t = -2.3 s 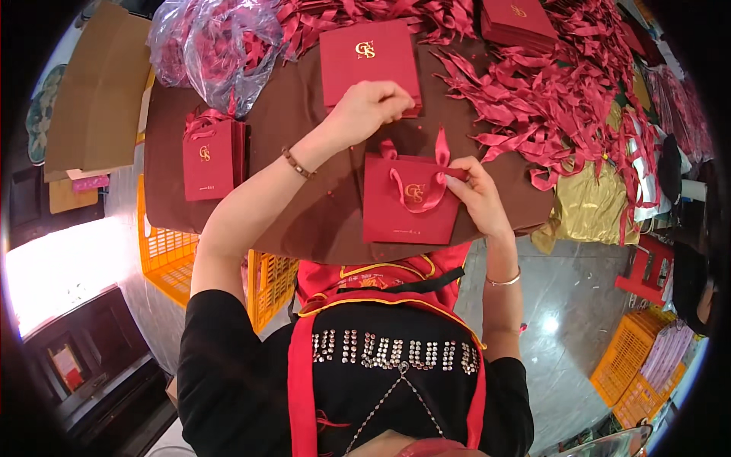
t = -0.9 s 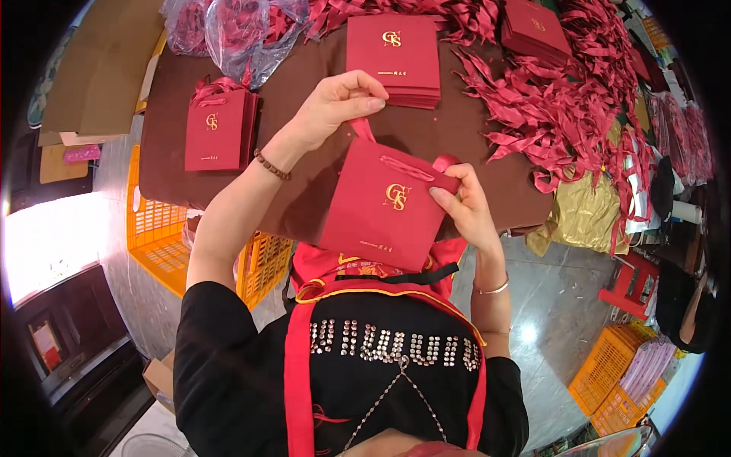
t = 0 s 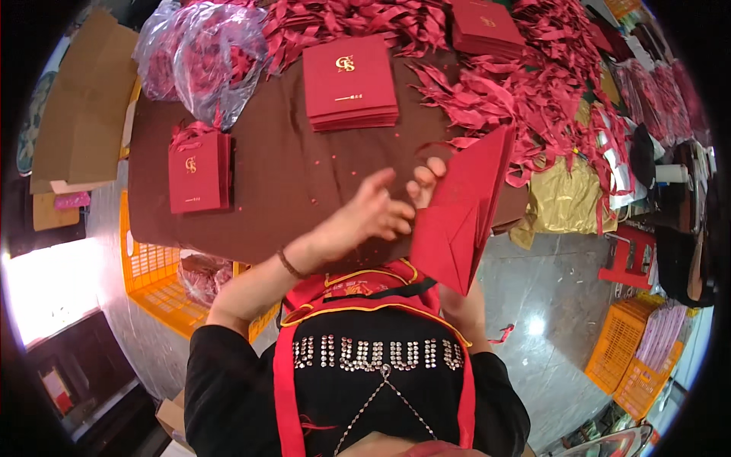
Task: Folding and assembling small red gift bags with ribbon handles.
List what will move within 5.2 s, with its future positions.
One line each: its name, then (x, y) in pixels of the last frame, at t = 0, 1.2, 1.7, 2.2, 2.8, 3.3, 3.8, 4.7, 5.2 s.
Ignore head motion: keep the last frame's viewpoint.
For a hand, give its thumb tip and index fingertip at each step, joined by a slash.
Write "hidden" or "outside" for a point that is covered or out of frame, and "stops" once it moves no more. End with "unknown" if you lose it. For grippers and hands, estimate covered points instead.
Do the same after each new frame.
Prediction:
red gift bag with gold logo: (463, 211) (391, 207) (391, 207) (400, 206) (406, 211) (413, 208) (406, 203) (403, 196) (403, 196)
red satin ribbon: hidden (445, 95) (410, 57) (281, 126) (285, 153) (285, 152) (448, 199) hidden hidden
red satin ribbon: hidden hidden hidden hidden hidden hidden hidden (501, 117) (521, 95)
left hand: (385, 189)/(388, 169) (455, 112)/(453, 102) (366, 36)/(378, 28) (280, 144)/(294, 116) (349, 187)/(349, 162) (357, 172)/(355, 162) (425, 190)/(444, 184) (389, 214)/(389, 209) (434, 161)/(436, 161)
right hand: (464, 183)/(454, 163) (457, 213)/(457, 203) (462, 194)/(462, 184) (413, 179)/(418, 155) (396, 188)/(403, 170) (411, 181)/(422, 171) (419, 205)/(401, 199) (493, 119)/(502, 117) (533, 78)/(529, 74)

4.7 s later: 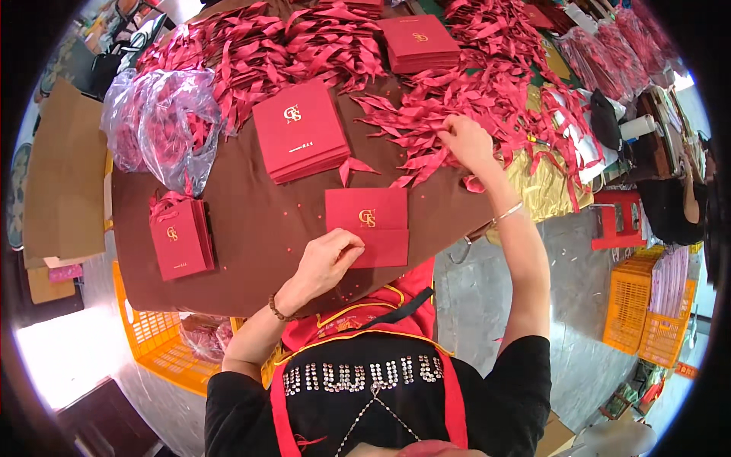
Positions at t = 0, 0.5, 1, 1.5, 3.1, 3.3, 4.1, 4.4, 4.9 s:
red gift bag with gold logo: (368, 226) (368, 226) (368, 226) (368, 226) (359, 240) stops
red satin ribbon: (448, 128) (457, 104) (426, 61) (332, 92) (250, 247) (251, 250) (254, 255) stops
left hand: (358, 249)/(357, 244) (385, 193)/(388, 191) (407, 58)/(419, 61) (314, 38)/(350, 48) (335, 226)/(337, 218) (330, 225)/(331, 220) (337, 237)/(339, 217) (338, 235)/(336, 223) (340, 217)/(338, 215)
right hand: (440, 133)/(449, 128) (465, 84)/(460, 81) (455, 73)/(448, 72) (437, 104)/(437, 91) (363, 208)/(357, 199) (362, 207)/(354, 204) (361, 208)/(354, 206) (361, 213)/(354, 208) (361, 215)/(354, 208)

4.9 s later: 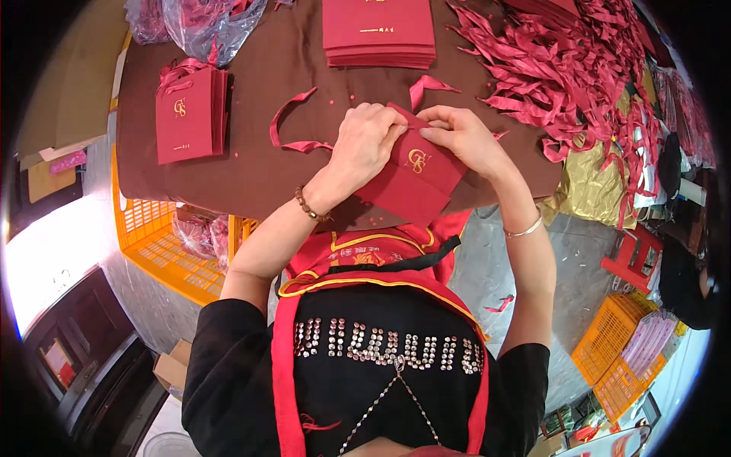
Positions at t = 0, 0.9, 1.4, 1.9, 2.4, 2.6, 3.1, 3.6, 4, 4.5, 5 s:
left hand: (400, 127)/(398, 124) (401, 126)/(395, 126) (384, 117)/(386, 115) (394, 129)/(392, 124) (400, 132)/(396, 129) (395, 126)/(390, 123) (391, 124)/(392, 112) (388, 127)/(388, 119) (384, 122)/(384, 114) (400, 125)/(396, 121) (388, 123)/(382, 121)
right hand: (425, 133)/(416, 123) (423, 132)/(413, 123) (426, 130)/(414, 124) (425, 131)/(412, 125) (425, 134)/(412, 127) (423, 132)/(411, 123) (420, 132)/(410, 119) (417, 142)/(418, 115) (419, 141)/(416, 116) (419, 146)/(412, 126) (419, 148)/(410, 128)

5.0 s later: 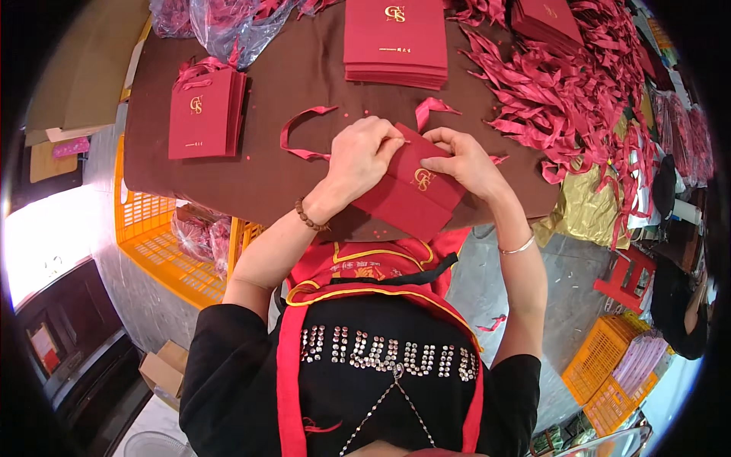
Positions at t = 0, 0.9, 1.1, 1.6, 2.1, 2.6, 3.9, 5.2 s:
red satin ribbon: (295, 151) (303, 155) (306, 156) (313, 153) (304, 148) (296, 152) (343, 172) (346, 155)
left hand: (398, 140)/(392, 137) (409, 148)/(404, 149) (411, 150)/(407, 151) (412, 156)/(416, 149) (404, 120)/(402, 122) (402, 142)/(396, 141) (406, 162)/(401, 155) (353, 108)/(343, 107)
right hand: (425, 165)/(418, 146) (426, 166)/(419, 148) (426, 167)/(419, 148) (428, 163)/(421, 144) (430, 152)/(423, 132) (427, 159)/(416, 143) (421, 172)/(423, 159) (442, 171)/(450, 139)

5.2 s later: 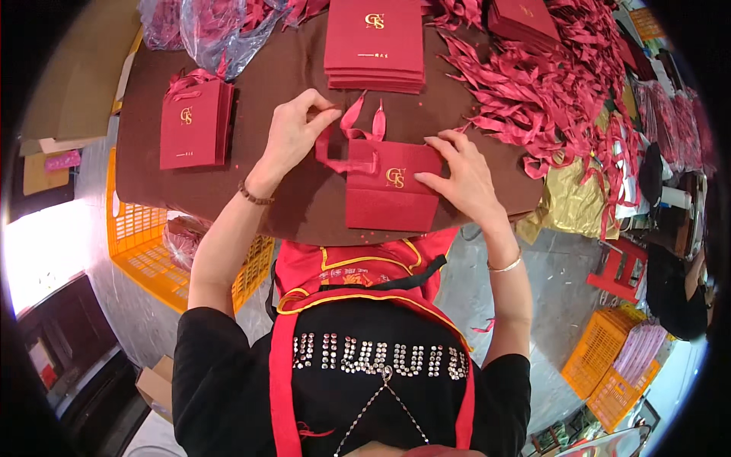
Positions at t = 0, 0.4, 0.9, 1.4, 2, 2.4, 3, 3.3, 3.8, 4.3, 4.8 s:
red gift bag with gold logo: (392, 186) (390, 194) (388, 196) (388, 202) (394, 203) (383, 202) (393, 207) (393, 204) (401, 204) (391, 205) (398, 204)
red satin ribbon: (331, 161) (353, 119) (369, 130) (352, 132) (342, 161) (344, 170) (349, 206) (356, 203) (367, 197) (396, 170) (386, 181)
left hand: (337, 115)/(327, 115) (397, 157)/(390, 150) (389, 138)/(382, 135) (394, 166)/(391, 162) (404, 170)/(396, 171) (408, 178)/(406, 179) (407, 171)/(405, 169) (405, 168)/(400, 168) (419, 168)/(421, 171) (421, 131)/(419, 137) (399, 117)/(396, 116)
right hand: (425, 172)/(433, 141) (417, 180)/(422, 151) (421, 174)/(429, 166) (425, 171)/(423, 167) (424, 174)/(420, 168) (426, 180)/(425, 174) (424, 185)/(423, 173) (418, 183)/(418, 173) (428, 176)/(433, 157) (417, 185)/(427, 165) (425, 190)/(435, 176)

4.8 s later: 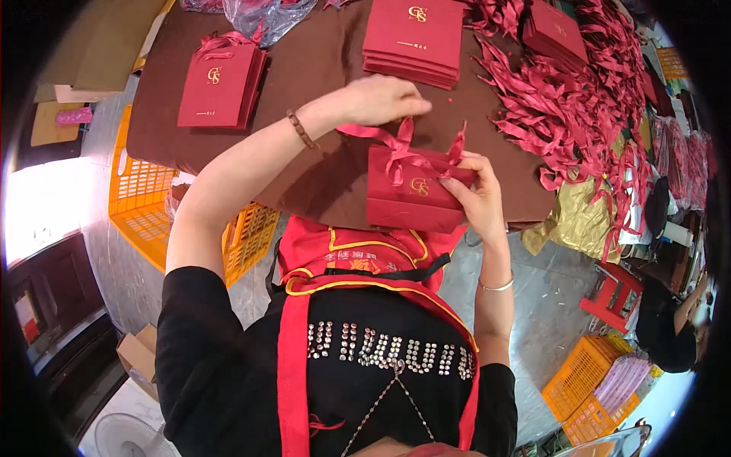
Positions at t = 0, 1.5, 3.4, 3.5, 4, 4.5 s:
red gift bag with gold logo: (417, 190) (418, 139) (227, 78) stops
red gift bag with gold logo: (415, 26) (415, 26) (431, 43) (448, 65) (434, 157) (438, 147)
red satin ribbon: (409, 165) (440, 103) (214, 51) stops
red satin ribbon: hidden hidden hidden hidden (504, 102) (588, 17)
left hand: (428, 106)/(423, 106) (378, 118)/(381, 83) (397, 54)/(394, 35) (408, 82)/(405, 64) (503, 126)/(501, 116) unknown
right hand: (443, 182)/(455, 169) (470, 136)/(485, 116) (417, 85)/(451, 63) (434, 111)/(470, 87) (446, 177)/(462, 158) (447, 168)/(463, 156)

